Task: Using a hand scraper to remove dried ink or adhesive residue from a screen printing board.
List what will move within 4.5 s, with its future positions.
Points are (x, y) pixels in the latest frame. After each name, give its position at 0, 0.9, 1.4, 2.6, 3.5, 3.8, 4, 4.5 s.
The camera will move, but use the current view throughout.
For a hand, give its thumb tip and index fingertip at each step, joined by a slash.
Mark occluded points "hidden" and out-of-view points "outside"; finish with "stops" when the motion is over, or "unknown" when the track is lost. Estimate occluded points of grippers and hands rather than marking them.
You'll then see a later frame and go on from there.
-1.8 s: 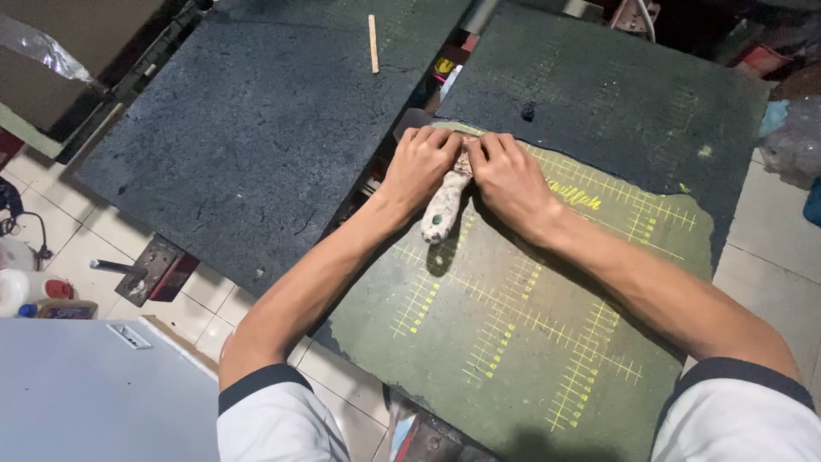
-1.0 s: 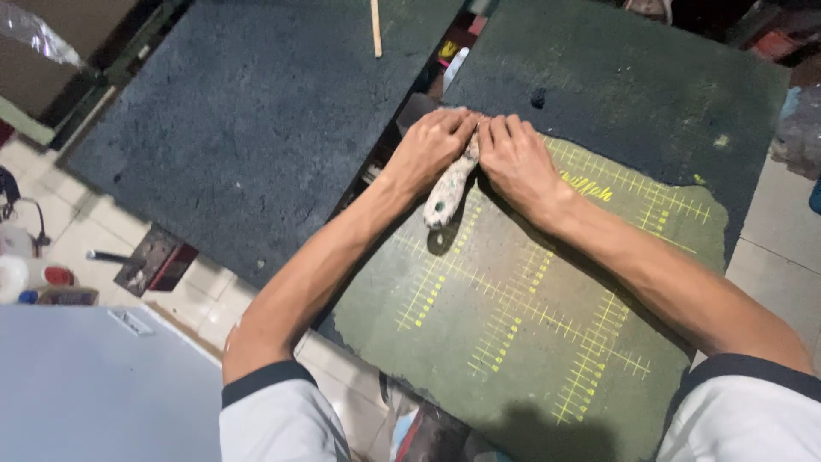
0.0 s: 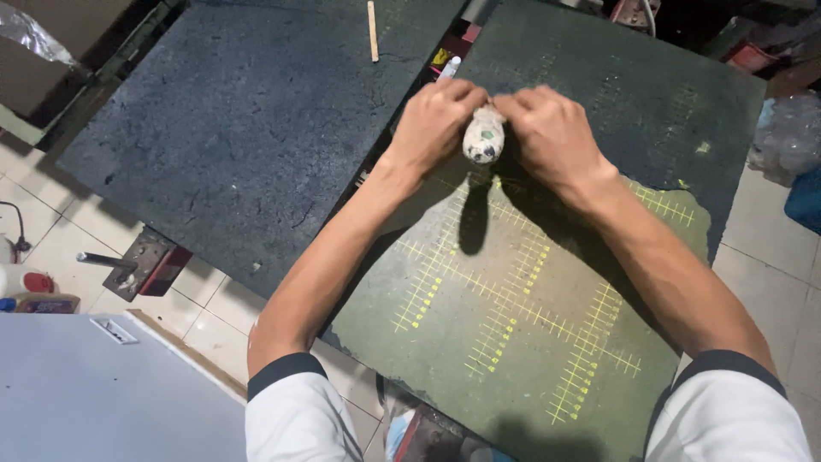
paint-speckled hand scraper: (485, 130) (462, 183) (467, 126) (438, 169) (444, 179) stops
left hand: (481, 111)/(479, 98) (469, 144)/(477, 128) (469, 116)/(478, 109) (448, 128)/(458, 113) (452, 139)/(459, 129) (457, 128)/(462, 121) (460, 135)/(465, 127) (461, 136)/(464, 127)
right hand: (503, 121)/(498, 102) (495, 157)/(494, 144) (507, 121)/(499, 117) (477, 140)/(474, 129) (480, 151)/(479, 138) stops

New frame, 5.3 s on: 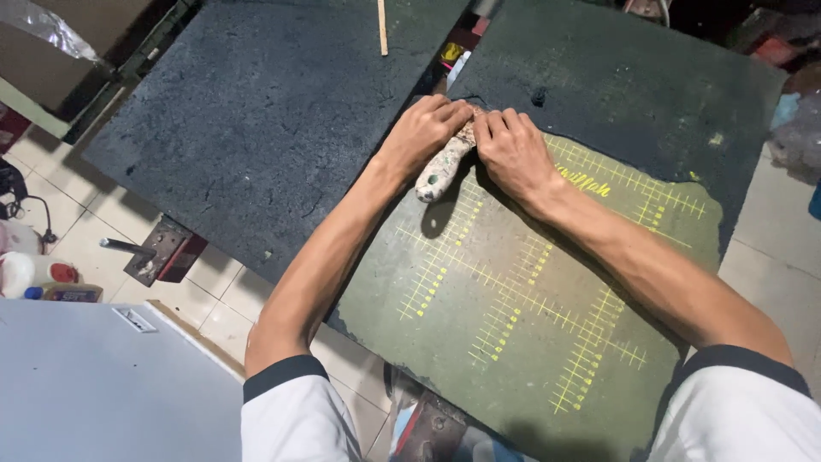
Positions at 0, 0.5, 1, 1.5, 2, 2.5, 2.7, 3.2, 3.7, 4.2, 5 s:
paint-speckled hand scraper: (446, 159) (437, 155) (440, 156) (441, 161) (447, 168) (445, 167) (445, 165) (446, 162) (532, 99) (526, 134) (497, 191)
left hand: (463, 121)/(469, 111) (457, 117)/(464, 107) (457, 117)/(460, 113) (455, 120)/(456, 113) (457, 124)/(458, 118) (453, 123)/(455, 118) (454, 120)/(457, 116) (455, 117)/(455, 118) (498, 63)/(494, 57) (491, 104)/(486, 116) (496, 154)/(511, 146)
right hand: (486, 135)/(487, 125) (477, 131)/(477, 120) (476, 127)/(478, 118) (479, 131)/(477, 120) (480, 142)/(475, 128) (474, 137)/(468, 123) (477, 135)/(472, 125) (476, 137)/(475, 128) (510, 76)/(510, 57) (531, 152)/(485, 104) (529, 174)/(527, 150)

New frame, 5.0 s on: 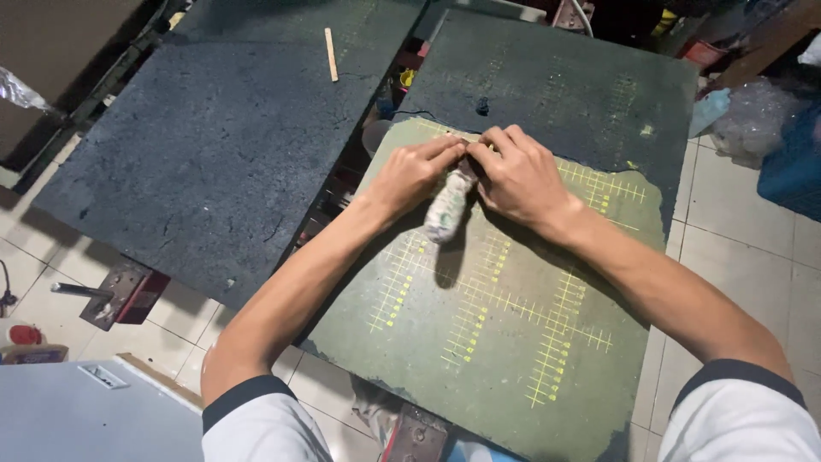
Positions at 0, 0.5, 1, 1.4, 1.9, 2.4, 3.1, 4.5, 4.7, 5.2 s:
paint-speckled hand scraper: (453, 195) (435, 191) (444, 196) (441, 192) (438, 186) (438, 166) (437, 189) (436, 176) (434, 175) (436, 159)
left hand: (448, 160)/(461, 151) (450, 151)/(450, 146) (452, 155)/(452, 142) (448, 151)/(454, 138) (443, 147)/(455, 137) (445, 119)/(452, 106) (446, 152)/(451, 141) (440, 139)/(451, 126) (438, 138)/(451, 122) (448, 113)/(450, 97)
right hand: (481, 176)/(475, 153) (485, 154)/(478, 152) (482, 158)/(477, 148) (476, 160)/(472, 146) (474, 157)/(470, 141) (474, 126)/(468, 116) (477, 162)/(470, 149) (482, 150)/(467, 132) (484, 148)/(467, 129) (478, 115)/(464, 107)

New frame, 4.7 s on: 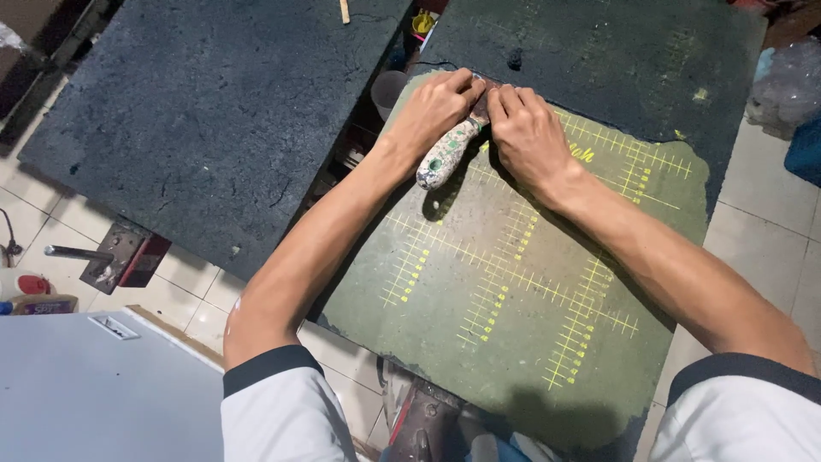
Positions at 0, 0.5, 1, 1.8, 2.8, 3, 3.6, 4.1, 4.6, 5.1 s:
paint-speckled hand scraper: (454, 141) (461, 125) (449, 151) (447, 154) (438, 140) (440, 135) (440, 138) (442, 135) (448, 139) (429, 142)
left hand: (460, 99)/(477, 81) (478, 70)/(483, 51) (467, 105)/(473, 99) (463, 104)/(464, 96) (461, 92)/(466, 85) (463, 92)/(465, 85) (467, 93)/(465, 91) (452, 94)/(466, 86) (464, 96)/(466, 88) (448, 102)/(448, 96)
right hand: (513, 113)/(496, 90) (515, 74)/(499, 63) (498, 126)/(492, 113) (490, 120)/(486, 110) (485, 114)/(480, 101) (488, 109)/(483, 98) (487, 110)/(480, 98) (502, 100)/(492, 99) (499, 102)/(487, 91) (472, 110)/(470, 105)

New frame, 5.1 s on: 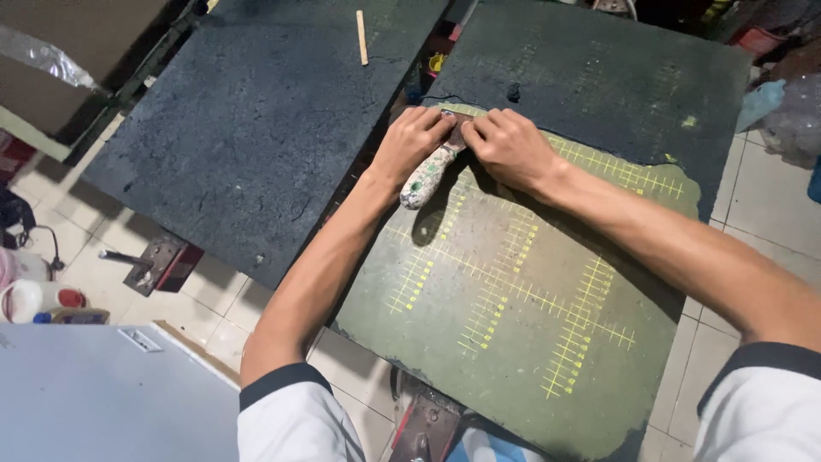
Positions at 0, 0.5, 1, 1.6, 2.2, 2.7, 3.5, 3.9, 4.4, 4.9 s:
left hand: (452, 129)/(451, 123) (449, 122)/(452, 119) (453, 121)/(460, 115) (446, 119)/(458, 109) (449, 123)/(451, 117) (445, 120)/(448, 114) (442, 114)/(445, 107) (438, 122)/(442, 119) (440, 120)/(441, 118) (435, 118)/(432, 123)
right hand: (473, 136)/(472, 131) (472, 132)/(467, 121) (469, 128)/(467, 116) (470, 127)/(466, 115) (468, 131)/(462, 115) (467, 124)/(462, 114) (467, 119)/(459, 111) (465, 128)/(459, 121) stops

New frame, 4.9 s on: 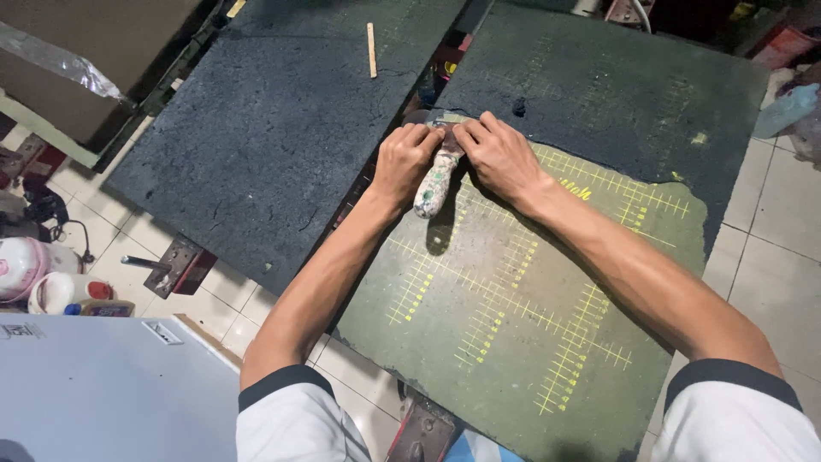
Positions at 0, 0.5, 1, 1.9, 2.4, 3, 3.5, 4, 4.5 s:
paint-speckled hand scraper: (440, 172) (439, 171) (436, 173) (434, 168) (429, 169) (431, 168) (431, 167) (432, 156) (449, 183)
right hand: (467, 141)/(464, 136) (466, 139)/(464, 132) (467, 138)/(464, 134) (467, 137)/(464, 130) (467, 139)/(465, 131) (468, 137)/(464, 131) (471, 138)/(465, 131) (486, 128)/(463, 115) (457, 132)/(450, 127)

